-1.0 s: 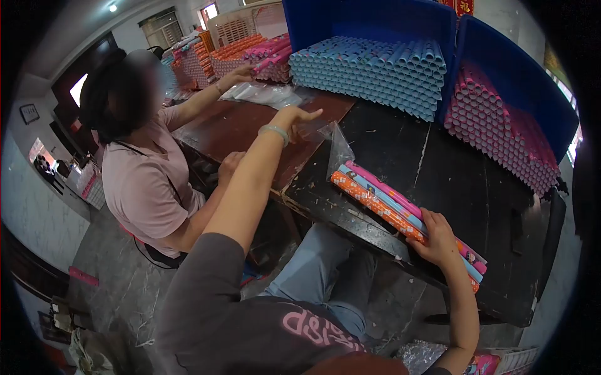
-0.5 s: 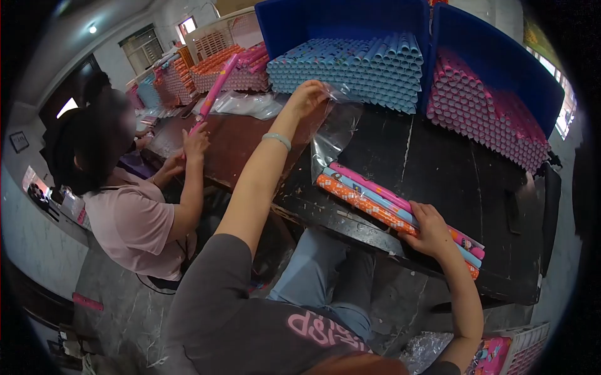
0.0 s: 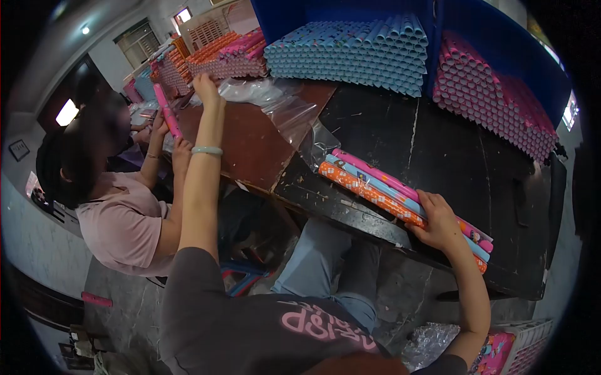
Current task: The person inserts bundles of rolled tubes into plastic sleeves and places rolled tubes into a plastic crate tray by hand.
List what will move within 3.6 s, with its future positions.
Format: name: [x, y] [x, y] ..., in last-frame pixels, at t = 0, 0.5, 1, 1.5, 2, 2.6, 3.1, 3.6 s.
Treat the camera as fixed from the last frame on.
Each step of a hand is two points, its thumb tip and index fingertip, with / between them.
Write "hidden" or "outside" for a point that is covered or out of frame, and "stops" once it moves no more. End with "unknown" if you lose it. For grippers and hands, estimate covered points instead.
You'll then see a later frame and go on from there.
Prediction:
bundle of pink, blue and orange rolled tubes: [407, 204] [414, 208] [389, 199] [351, 179] [342, 180] [362, 197] [375, 205] [381, 204]
clear plastic sleeve: [289, 114] [301, 136] [294, 158] [335, 174] [326, 172] [367, 199] [392, 215] [396, 212]
left hand: [208, 72]/[209, 69] [352, 195]/[365, 167] [381, 215]/[391, 187] [418, 236]/[430, 208] [364, 217]/[371, 176] [424, 256]/[437, 223] [423, 263]/[443, 215] [434, 265]/[450, 216]
right hand: [411, 226]/[420, 191] [409, 225]/[419, 191] [495, 228]/[501, 211] [471, 217]/[449, 196] [460, 223]/[451, 205] [452, 249]/[471, 233] [508, 287]/[515, 283] [496, 264]/[488, 264]

